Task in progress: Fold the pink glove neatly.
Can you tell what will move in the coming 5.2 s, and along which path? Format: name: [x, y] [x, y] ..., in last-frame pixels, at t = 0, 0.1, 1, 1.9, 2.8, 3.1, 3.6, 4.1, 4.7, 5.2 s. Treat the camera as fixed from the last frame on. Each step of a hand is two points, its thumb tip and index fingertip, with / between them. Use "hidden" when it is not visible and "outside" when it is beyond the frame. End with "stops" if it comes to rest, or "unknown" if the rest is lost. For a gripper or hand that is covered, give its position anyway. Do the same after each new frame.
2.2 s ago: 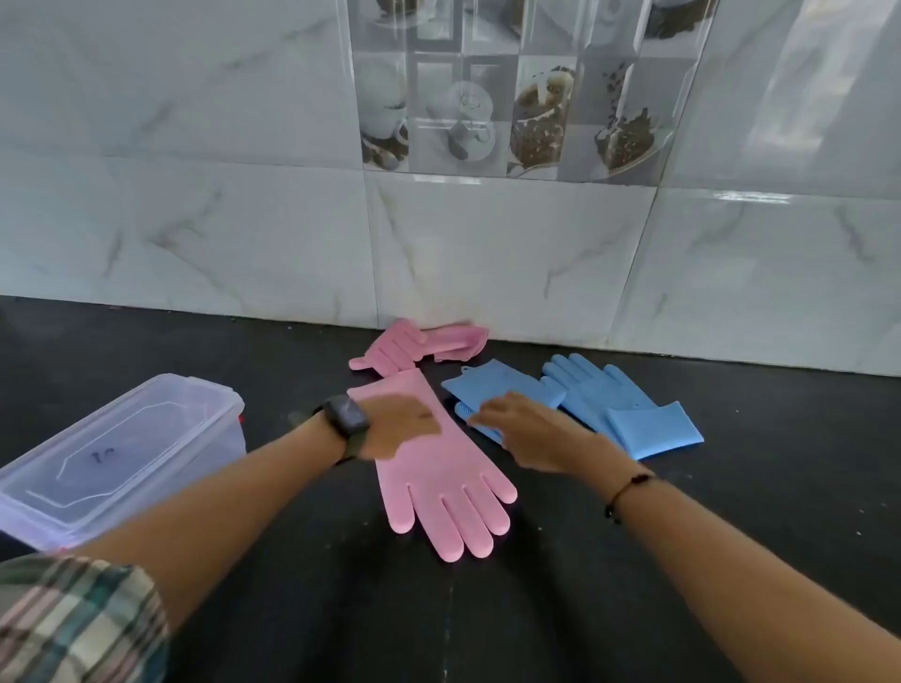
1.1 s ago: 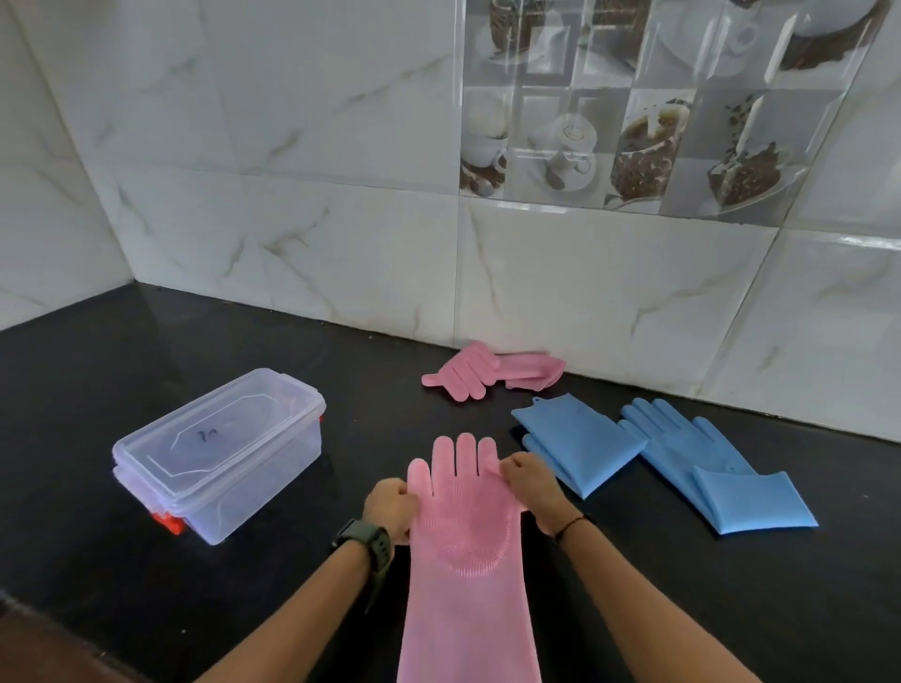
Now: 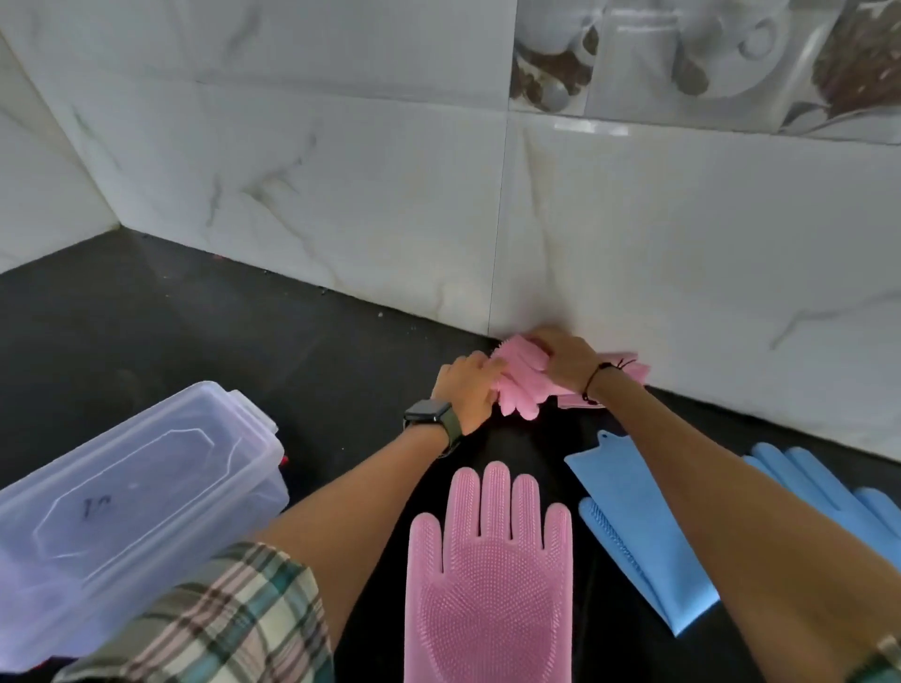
pink rubber glove: [489, 599] [489, 599] hidden outside outside outside outside outside [492, 675] [495, 550]
pink rubber glove: [542, 377] [543, 379] outside outside outside outside outside [483, 602] [494, 588] [494, 543]
left hand: [490, 388]/[500, 360] [491, 362]/[503, 354] [472, 435]/[463, 464] outside/[397, 682] outside outside outside [396, 623]/[403, 590] [399, 665]/[446, 643] [428, 477]/[431, 512]
right hand: [534, 356]/[520, 341] [535, 352]/[523, 341] [552, 553]/[554, 590] [524, 628]/[562, 585] outside/[566, 651] outside outside [566, 640]/[569, 590] outside/[557, 655] [557, 502]/[567, 563]

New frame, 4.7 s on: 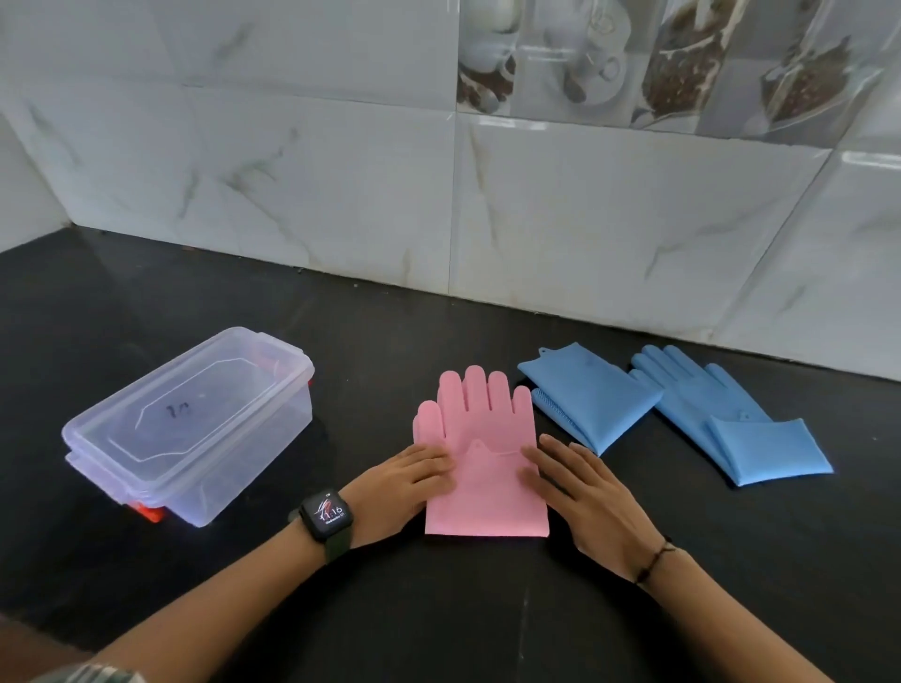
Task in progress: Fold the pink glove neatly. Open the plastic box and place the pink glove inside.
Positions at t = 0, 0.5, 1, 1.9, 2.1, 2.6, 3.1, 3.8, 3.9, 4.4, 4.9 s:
pink rubber glove: [486, 486] [482, 395] [481, 400] [522, 574] [522, 574] [522, 574] [522, 574] [522, 574] [522, 574] [522, 574] [540, 564]
pink rubber glove: [481, 430] [482, 388] [481, 393] [520, 571] [520, 571] [520, 571] [520, 571] [520, 571] [520, 571] [520, 571] [540, 558]
clear plastic box with red latches: [200, 439] [200, 439] [200, 439] [200, 439] [233, 436] [261, 421] [391, 427] [386, 410] stops
clear plastic lid: [189, 404] [189, 404] [189, 404] [189, 404] [201, 395] [237, 384] [384, 384] [378, 361] [372, 371] [339, 537] [314, 515]
left hand: [418, 507]/[450, 485] [426, 373]/[430, 400] [452, 383]/[417, 396] [327, 421]/[323, 465] [128, 424]/[134, 462] [127, 425]/[129, 441] [293, 378]/[289, 395] [281, 364]/[279, 363] [255, 382]/[268, 394] [220, 541]/[248, 514] [467, 556]/[444, 568]
right hand: [567, 533]/[525, 480] [517, 379]/[527, 415] [517, 382]/[528, 390] [446, 399]/[465, 387] [298, 350]/[330, 359] [317, 344]/[327, 344] [465, 375]/[474, 376] [480, 347]/[480, 355] [481, 360]/[475, 370] [445, 518]/[426, 495] [576, 497]/[574, 491]

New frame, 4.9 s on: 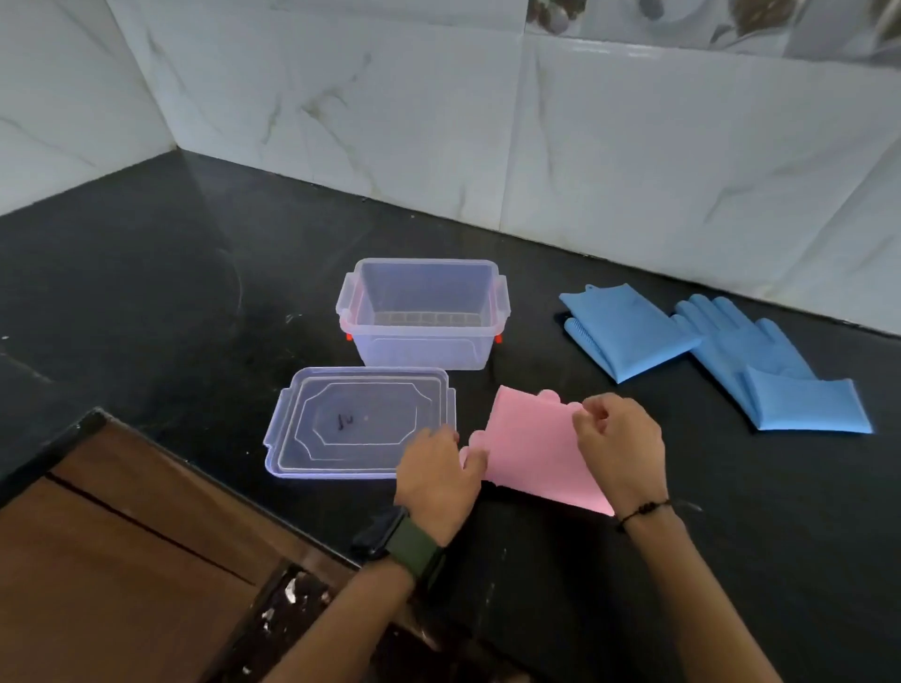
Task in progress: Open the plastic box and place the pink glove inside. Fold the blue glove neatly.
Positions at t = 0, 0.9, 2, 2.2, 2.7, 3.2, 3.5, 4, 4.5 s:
pink rubber glove: [538, 448] [554, 426] [418, 319] stops
pink rubber glove: [538, 442] [555, 420] [419, 315] stops
blue rubber glove: [625, 330] [625, 330] [625, 330] [635, 327] [623, 337] [646, 326] [627, 441] [565, 468] [565, 468]
left hand: [476, 436]/[457, 447] [509, 422]/[507, 415] [502, 250]/[504, 255] [615, 296]/[630, 292] [596, 316]/[582, 317] [601, 333]/[605, 310] [566, 418]/[595, 426] [682, 376]/[687, 394] [739, 348]/[702, 333]
right hand: [584, 405]/[584, 404] [579, 426]/[572, 417] [527, 233]/[526, 240] [662, 278]/[660, 290] [671, 312]/[668, 320] [695, 367]/[704, 360] [712, 463]/[680, 453] [765, 376]/[745, 370] [784, 352]/[809, 352]

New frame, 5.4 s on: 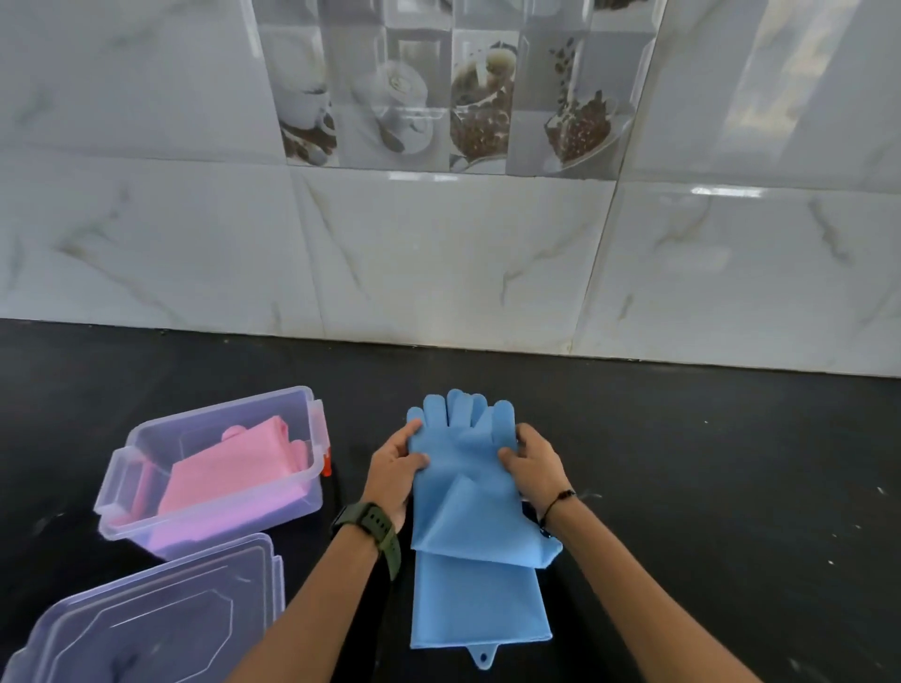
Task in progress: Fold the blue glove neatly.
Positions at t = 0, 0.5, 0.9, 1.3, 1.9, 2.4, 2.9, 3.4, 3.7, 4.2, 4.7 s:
blue rubber glove: [479, 599] [479, 599] [479, 599] [479, 599] [479, 599] [474, 577] [470, 558] [466, 541] [458, 479] [460, 472] [462, 461]
blue rubber glove: [472, 486] [471, 514] [474, 513] [475, 505] [477, 518] [467, 519] [464, 524] [460, 466] [458, 438] [459, 431] [461, 426]
left hand: [428, 463]/[423, 423] [422, 459]/[423, 416] [419, 462]/[426, 418] [424, 460]/[428, 417] [426, 490]/[412, 458] [422, 510]/[401, 459] [419, 571]/[452, 560] [416, 496]/[422, 495] [409, 445]/[409, 443] [409, 482]/[443, 444] [419, 462]/[441, 446]
right hand: [504, 451]/[499, 444] [506, 442]/[490, 424] [483, 411]/[490, 442] [488, 419]/[488, 418] [504, 483]/[528, 460] [526, 553]/[545, 505] [533, 571]/[506, 530] [523, 558]/[507, 529] [505, 471]/[524, 481] [528, 484]/[494, 440] [508, 486]/[479, 446]

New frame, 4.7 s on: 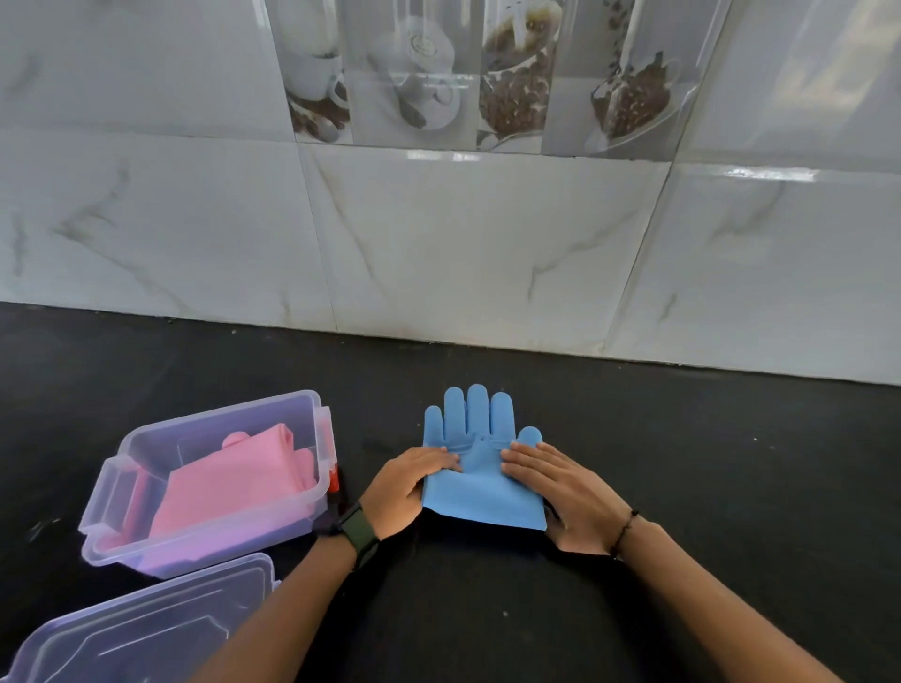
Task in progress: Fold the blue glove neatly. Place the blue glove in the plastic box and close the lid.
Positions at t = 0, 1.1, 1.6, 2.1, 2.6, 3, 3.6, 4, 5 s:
blue rubber glove: [483, 486] [482, 418] [495, 412] [487, 175] [163, 363] [225, 459] [190, 505] stops
blue rubber glove: [481, 439] [482, 412] [495, 406] [487, 165] [157, 355] [224, 451] [197, 486] [197, 486] hidden
clear plastic box with red latches: [214, 484] [214, 484] [214, 484] [214, 484] [214, 484] [214, 484] [214, 484] [214, 484] [239, 499]
clear plastic lid: [148, 631] [148, 631] [148, 631] [148, 631] [148, 631] [148, 631] [167, 664] [161, 654] [238, 433]
left hand: [434, 476]/[458, 460] [451, 408]/[412, 408] [471, 402]/[460, 411] [430, 172]/[441, 169] [107, 365]/[123, 360] [164, 473]/[152, 437] outside outside [100, 471]/[110, 486]
right hand: [532, 507]/[500, 461] [517, 398]/[550, 421] [515, 414]/[527, 414] [531, 175]/[539, 170] [215, 364]/[225, 345] [273, 447]/[301, 419] [311, 616]/[266, 622] [300, 637]/[260, 631] [311, 407]/[318, 408]

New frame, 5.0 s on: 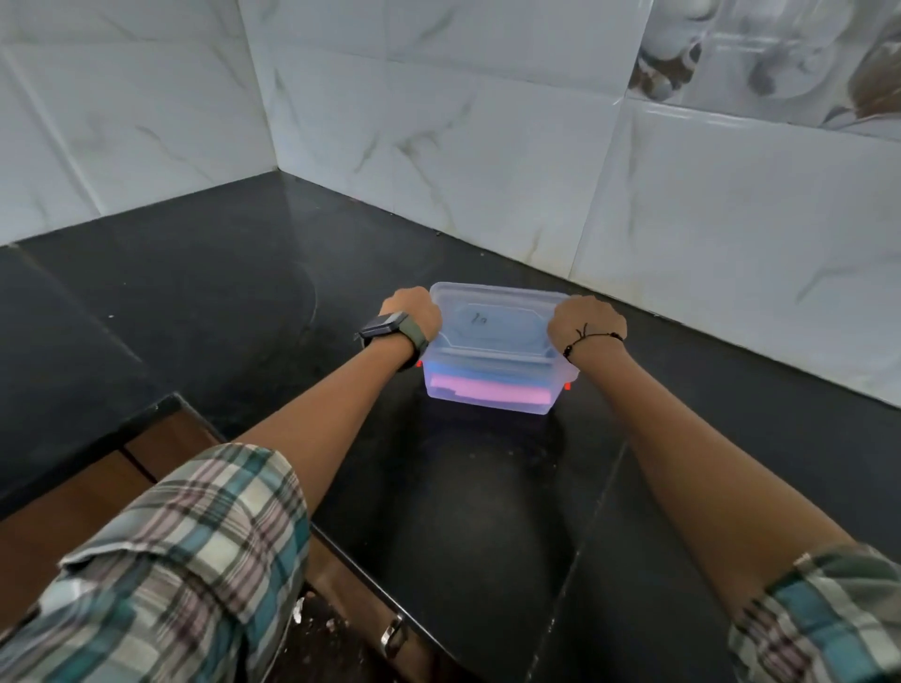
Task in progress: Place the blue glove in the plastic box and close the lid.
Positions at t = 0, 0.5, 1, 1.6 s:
pink rubber glove: [489, 391] [491, 392] [801, 344] [734, 400]
blue rubber glove: [493, 345] [504, 340] [867, 277] [779, 342]
clear plastic box with red latches: [493, 366] [498, 365] [814, 313] [745, 376]
clear plastic lid: [496, 323] [498, 329] [825, 262] [744, 347]
left hand: [426, 306]/[420, 320] [434, 311]/[429, 321] [744, 221]/[716, 239] [695, 297]/[677, 318]
right hand: [571, 317]/[568, 324] [584, 317]/[582, 325] outside [877, 349]/[860, 362]

